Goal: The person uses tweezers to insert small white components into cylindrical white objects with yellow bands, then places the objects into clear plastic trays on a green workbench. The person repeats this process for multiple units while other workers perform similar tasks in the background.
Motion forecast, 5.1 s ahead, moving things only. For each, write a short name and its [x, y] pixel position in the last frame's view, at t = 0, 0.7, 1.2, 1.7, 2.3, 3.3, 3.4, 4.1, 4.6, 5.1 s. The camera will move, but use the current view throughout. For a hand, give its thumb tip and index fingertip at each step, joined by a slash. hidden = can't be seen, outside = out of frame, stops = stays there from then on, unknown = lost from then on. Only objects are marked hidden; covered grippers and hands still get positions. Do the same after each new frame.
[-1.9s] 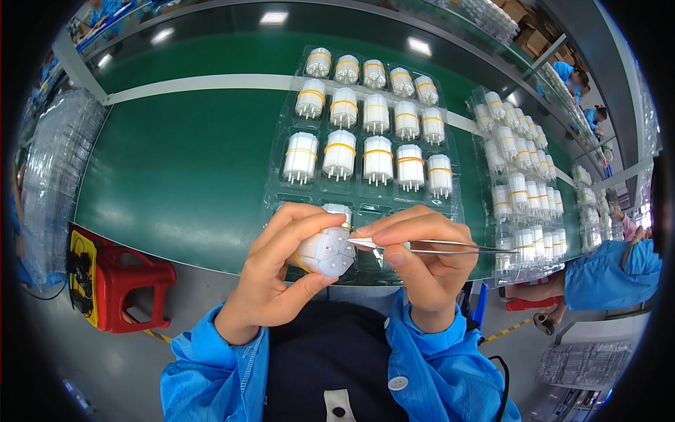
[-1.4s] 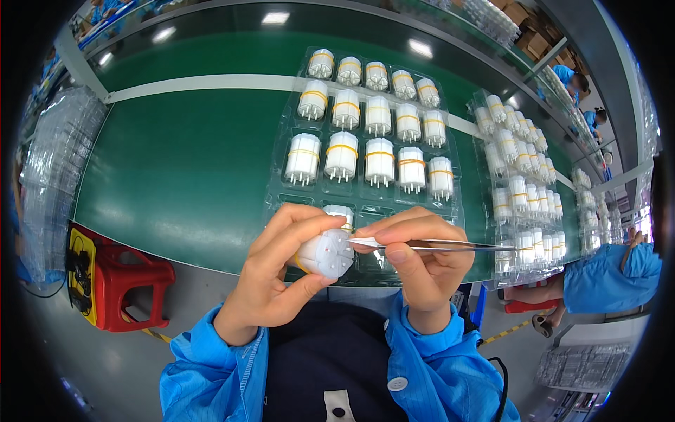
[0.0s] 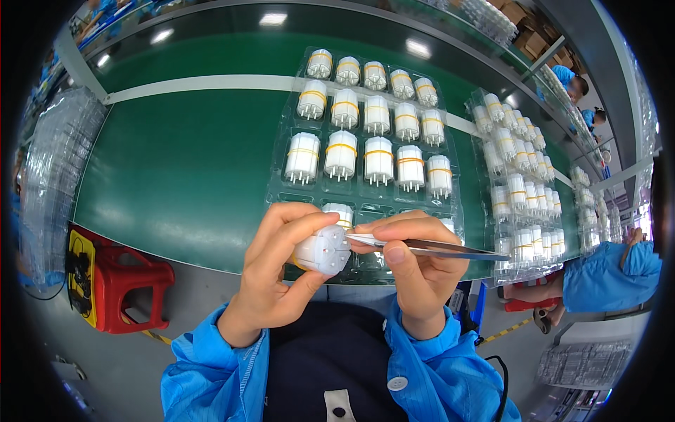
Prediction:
metal tweezers with white tips: [424, 247] [417, 256] [444, 235] [499, 235] [499, 236] [434, 261] [434, 262] [435, 259] [434, 250] [432, 241]
white cylinder with yellow band: [321, 249] [318, 248] [326, 244] [383, 227] [377, 224] stops
white cylinder with yellow band: hidden [416, 223] [416, 223] [416, 223] [427, 245] [351, 243] [350, 243] [348, 241] [342, 242] [343, 248]
left hand: [324, 271]/[329, 217] [321, 269]/[329, 219] [344, 275]/[336, 210] [395, 255]/[381, 213] [418, 277]/[424, 242] [347, 258]/[360, 208] [346, 258]/[360, 208] [340, 257]/[364, 210] [341, 254]/[360, 211] unknown
right hand: [380, 246]/[376, 228] [366, 247]/[361, 239] [448, 235]/[418, 219] [504, 235]/[488, 214] [504, 235]/[490, 217] [395, 263]/[395, 244] [394, 262]/[395, 244] [385, 263]/[382, 248] [400, 251]/[389, 240] [402, 245]/[389, 234]

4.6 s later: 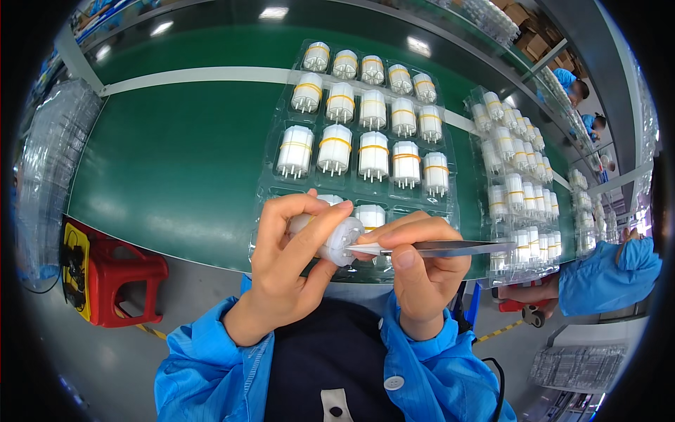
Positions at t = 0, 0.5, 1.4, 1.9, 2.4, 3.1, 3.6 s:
metal tweezers with white tips: [428, 249] [427, 240] [433, 256] [433, 250] [431, 249] [413, 261] [433, 254]
white cylinder with yellow band: [332, 238] [333, 245] [335, 256] [333, 258] [332, 257] [330, 240] [336, 238]
right hand: [393, 249]/[381, 237] [395, 243]/[382, 231] [393, 262]/[394, 239] [387, 253]/[388, 233] [385, 249]/[384, 235] [376, 261]/[372, 237] [395, 255]/[390, 232]

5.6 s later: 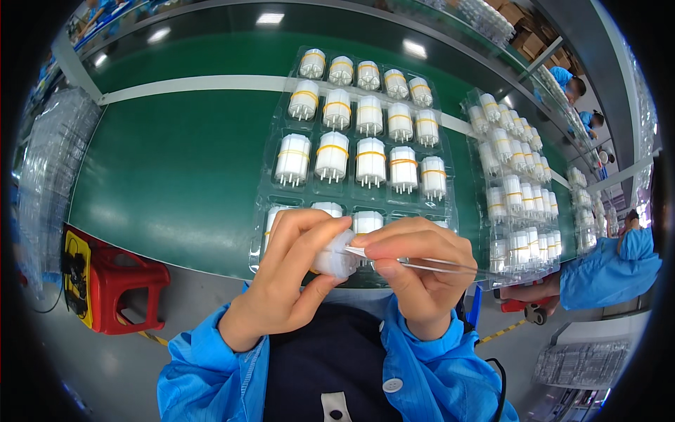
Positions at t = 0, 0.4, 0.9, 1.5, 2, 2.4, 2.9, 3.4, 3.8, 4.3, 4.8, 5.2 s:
metal tweezers with white tips: [420, 264] [432, 253] [419, 257] [418, 259] [418, 254] [417, 253] [417, 258] [416, 257] [418, 263] [418, 259] [429, 248] [415, 264]
white cylinder with yellow band: [333, 254] [326, 246] [323, 248] [325, 247] [324, 247] [323, 247] [324, 248] [323, 248] [322, 248] [324, 253] [315, 256] [317, 260]
left hand: [337, 275]/[346, 220] [336, 263]/[330, 218] [326, 253]/[326, 225] [327, 256]/[333, 222] [323, 255]/[331, 222] [325, 255]/[330, 222] [326, 257]/[331, 224] [325, 256]/[330, 224] [322, 257]/[333, 223] [335, 266]/[330, 228] [330, 275]/[323, 234] [338, 288]/[325, 236]
right hand: [371, 261]/[372, 244] [403, 261]/[395, 239] [382, 258]/[375, 242] [376, 259]/[373, 243] [382, 255]/[374, 242] [378, 254]/[372, 241] [385, 257]/[374, 242] [374, 258]/[370, 242] [363, 259]/[363, 243] [369, 258]/[369, 244] [378, 256]/[378, 235] [367, 268]/[369, 247]

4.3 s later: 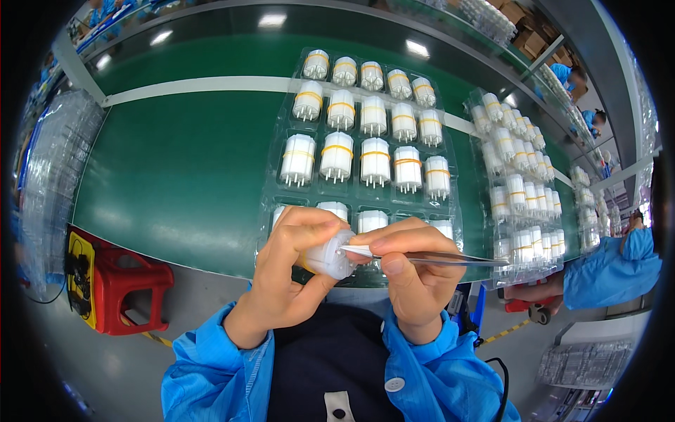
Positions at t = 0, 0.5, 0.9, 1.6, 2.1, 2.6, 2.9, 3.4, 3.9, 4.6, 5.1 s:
metal tweezers with white tips: [422, 257] [433, 246] [419, 263] [420, 266] [422, 261] [445, 258] [423, 260] [414, 257] [412, 260] [409, 253] [410, 252]
white cylinder with yellow band: [329, 253] [321, 256] [322, 260] [323, 263] [322, 261] [329, 234] [322, 241] stops
left hand: [340, 266]/[335, 228] [335, 275]/[328, 234] [343, 288]/[331, 236] [343, 288]/[330, 236] [341, 284]/[330, 236] [333, 265]/[332, 212] [337, 259]/[316, 215] [324, 250]/[328, 210] stops
right hand: [373, 258]/[373, 244] [383, 255]/[382, 234] [372, 267]/[373, 246] [373, 266]/[374, 249] [371, 262]/[374, 248] [396, 270]/[395, 240] [382, 267]/[378, 242] [374, 259]/[366, 241] [372, 261]/[366, 245] [370, 254]/[363, 239] [368, 255]/[364, 239]

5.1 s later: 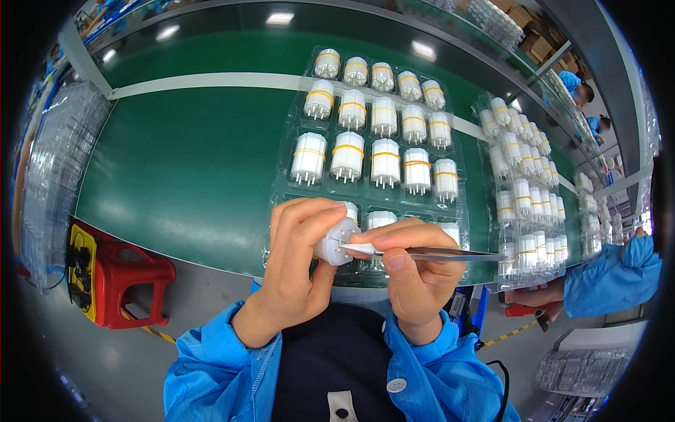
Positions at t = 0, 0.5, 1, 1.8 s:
metal tweezers with white tips: [422, 253] [414, 268] [428, 263] [431, 253]
left hand: [331, 254]/[344, 210] [322, 253]/[345, 210] [333, 276]/[346, 224] [335, 272]/[352, 223]
right hand: [380, 255]/[376, 239] [361, 259]/[362, 244] [375, 267]/[376, 248] [376, 253]/[375, 238]

